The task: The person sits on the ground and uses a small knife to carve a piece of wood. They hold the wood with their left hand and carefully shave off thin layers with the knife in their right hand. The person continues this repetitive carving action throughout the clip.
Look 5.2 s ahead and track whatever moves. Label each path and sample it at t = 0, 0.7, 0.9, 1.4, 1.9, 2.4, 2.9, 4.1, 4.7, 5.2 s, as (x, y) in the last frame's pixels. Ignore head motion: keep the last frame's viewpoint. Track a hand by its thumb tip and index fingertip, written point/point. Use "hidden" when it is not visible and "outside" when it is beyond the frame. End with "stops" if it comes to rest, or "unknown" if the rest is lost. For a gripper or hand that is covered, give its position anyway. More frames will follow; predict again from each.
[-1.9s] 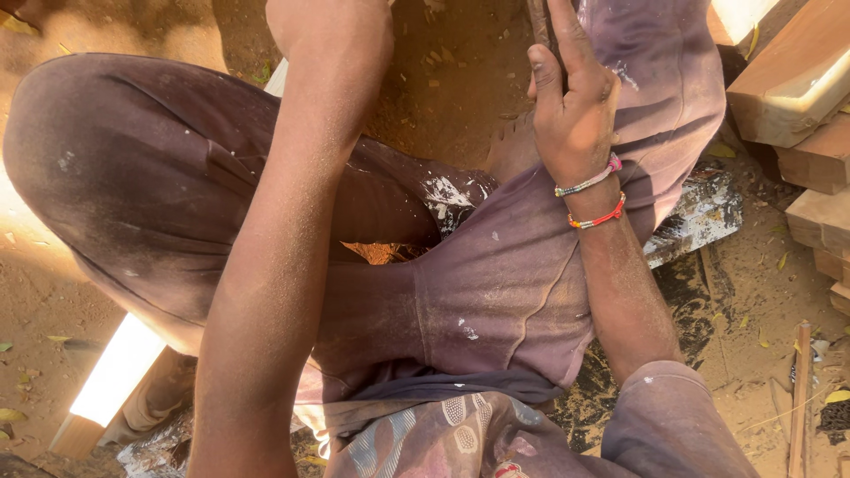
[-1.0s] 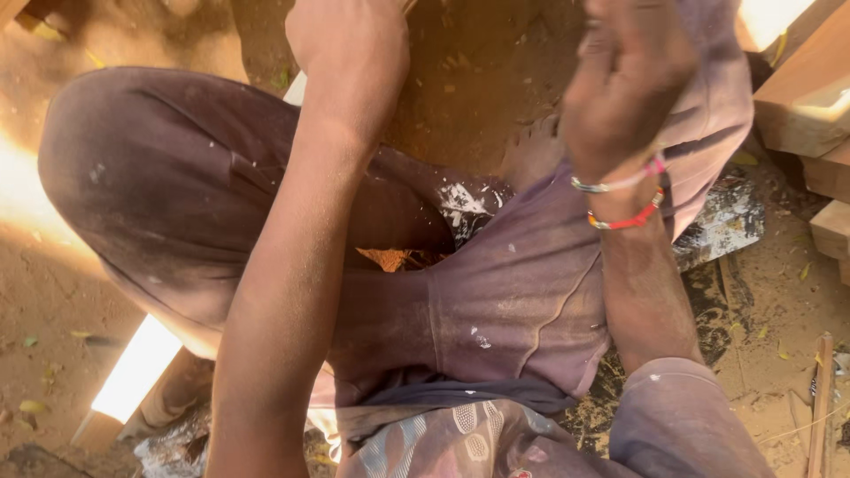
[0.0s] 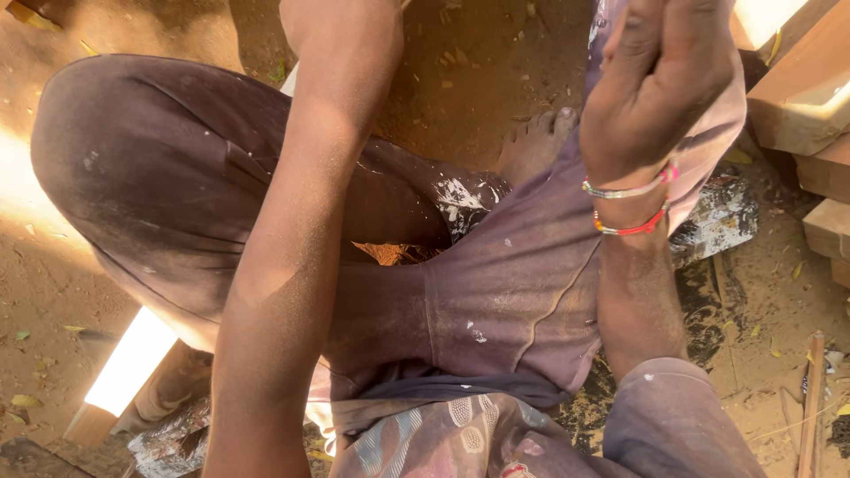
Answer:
dark brown tool handle: hidden outside outside outside outside (610, 4) (605, 9) hidden hidden hidden
left hand: outside/(379, 5) (375, 5)/(373, 8) (373, 0)/(371, 6) (368, 3)/(373, 11) (372, 18)/(371, 18) stops
right hand: outside (607, 7)/outside (606, 6)/outside (524, 38)/outside (624, 30)/outside (603, 33)/outside (596, 27)/outside (545, 25)/(534, 16) (588, 8)/(574, 10) (559, 31)/outside

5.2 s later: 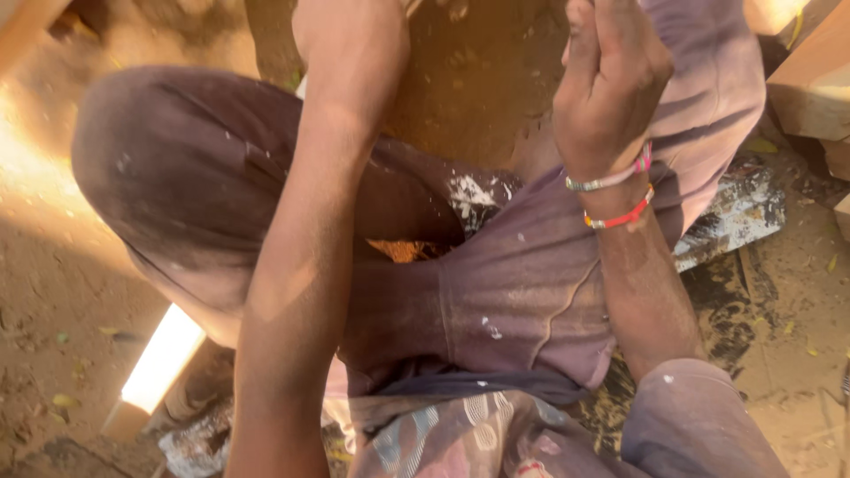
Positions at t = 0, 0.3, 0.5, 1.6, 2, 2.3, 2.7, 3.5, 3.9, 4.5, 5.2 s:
dark brown tool handle: hidden (580, 10) (590, 8) (601, 8) (589, 26) (589, 22) (587, 18) (586, 10) (599, 8) (578, 15) (571, 10)
right hand: (573, 16)/outside (572, 33)/outside (583, 38)/outside (592, 29)/outside (562, 61)/outside (543, 51)/outside (595, 32)/outside (577, 36)/outside (572, 23)/outside (574, 29)/outside (564, 28)/outside

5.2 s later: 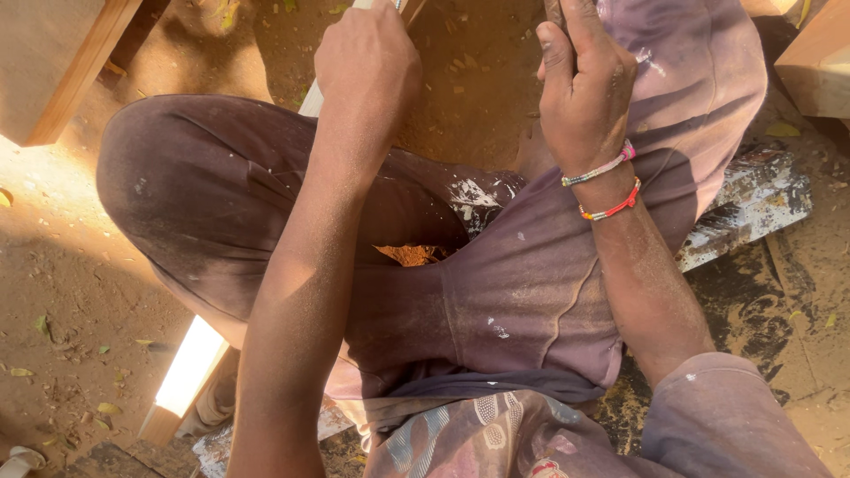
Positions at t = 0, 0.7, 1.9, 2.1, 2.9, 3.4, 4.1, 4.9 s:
dark brown tool handle: (554, 11) (558, 6) (555, 6) (558, 1) (628, 1) hidden hidden (587, 24)
left hand: (383, 33)/(383, 35) (377, 27)/(374, 20) (387, 32)/(372, 29) (385, 23)/(375, 24) (384, 24)/(384, 21) (382, 33)/(382, 31) (384, 35)/(386, 42) (373, 29)/(374, 32)
right hand: (549, 28)/outside (543, 15)/outside (551, 21)/outside (558, 12)/outside (603, 8)/outside (578, 40)/outside (576, 74)/(604, 24) (571, 33)/outside

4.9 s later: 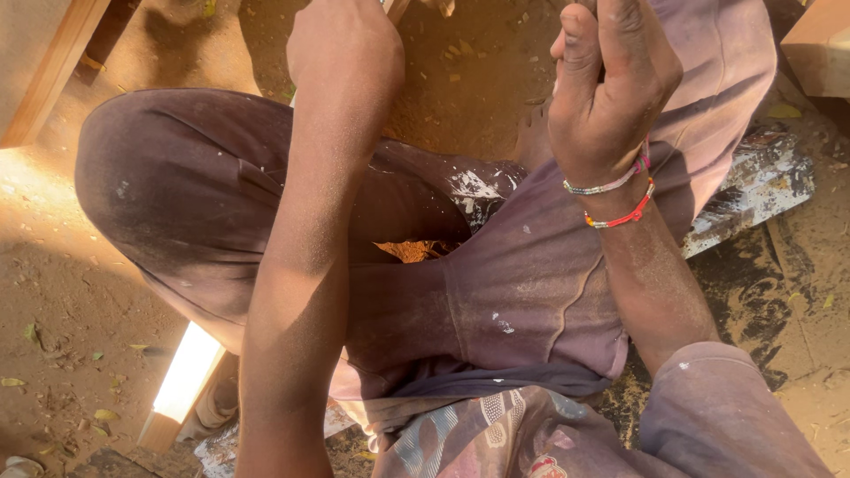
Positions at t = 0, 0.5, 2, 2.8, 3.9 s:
dark brown tool handle: (588, 5) hidden outside outside (573, 28)
left hand: (360, 16)/(361, 20) (366, 26)/(368, 31) (367, 9)/(380, 10) outside/(351, 5) outside/(368, 14)
right hand: (572, 15)/outside outside (562, 14)/outside (554, 9)/outside (554, 12)/(547, 26)

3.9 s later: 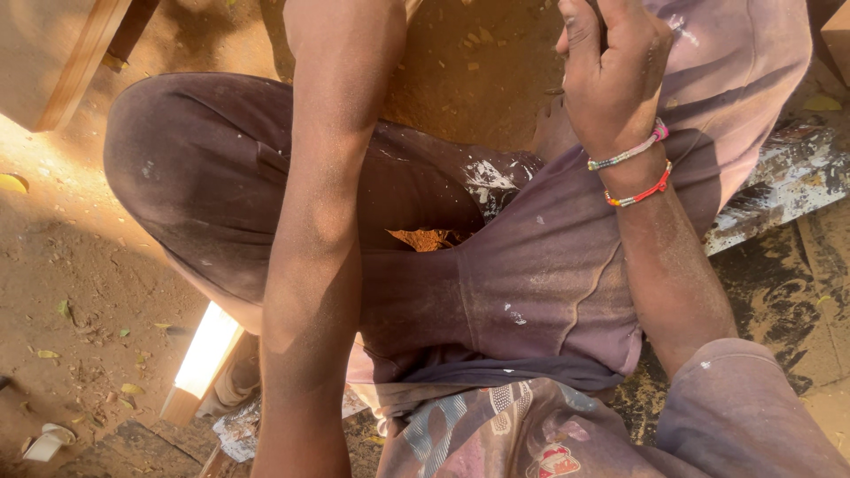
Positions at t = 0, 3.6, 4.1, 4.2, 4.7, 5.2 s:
left hand: outside/(387, 2) outside/(395, 2) outside/(411, 7) outside/(407, 5) outside/(401, 2) (403, 4)/outside
right hand: outside/(569, 13) outside/(603, 16) outside/(591, 22) outside/(594, 22) outside/(586, 14) outside/(575, 2)

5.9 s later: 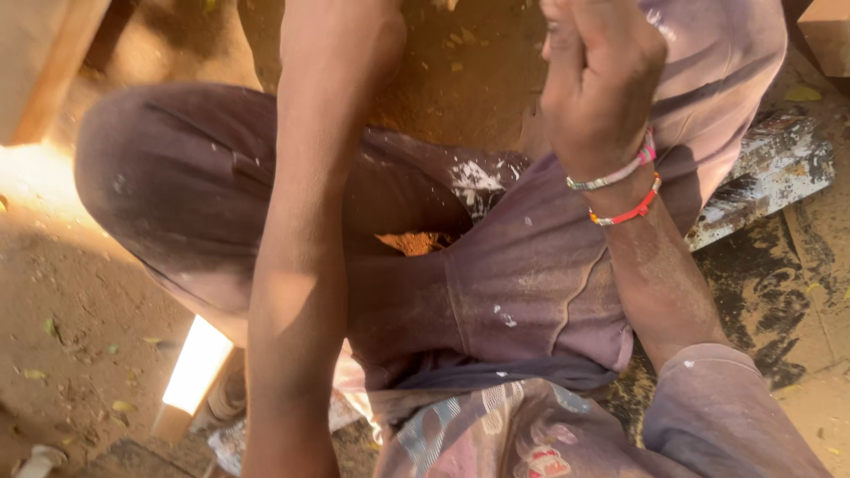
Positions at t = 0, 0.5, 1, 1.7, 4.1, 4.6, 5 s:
left hand: (366, 7)/(371, 11) (346, 11)/(348, 6) (346, 3)/outside outside/(360, 7) unknown
right hand: (556, 6)/outside (555, 4)/outside (552, 22)/outside (570, 8)/outside outside/(573, 17) (493, 12)/(485, 10) (562, 8)/(548, 13)

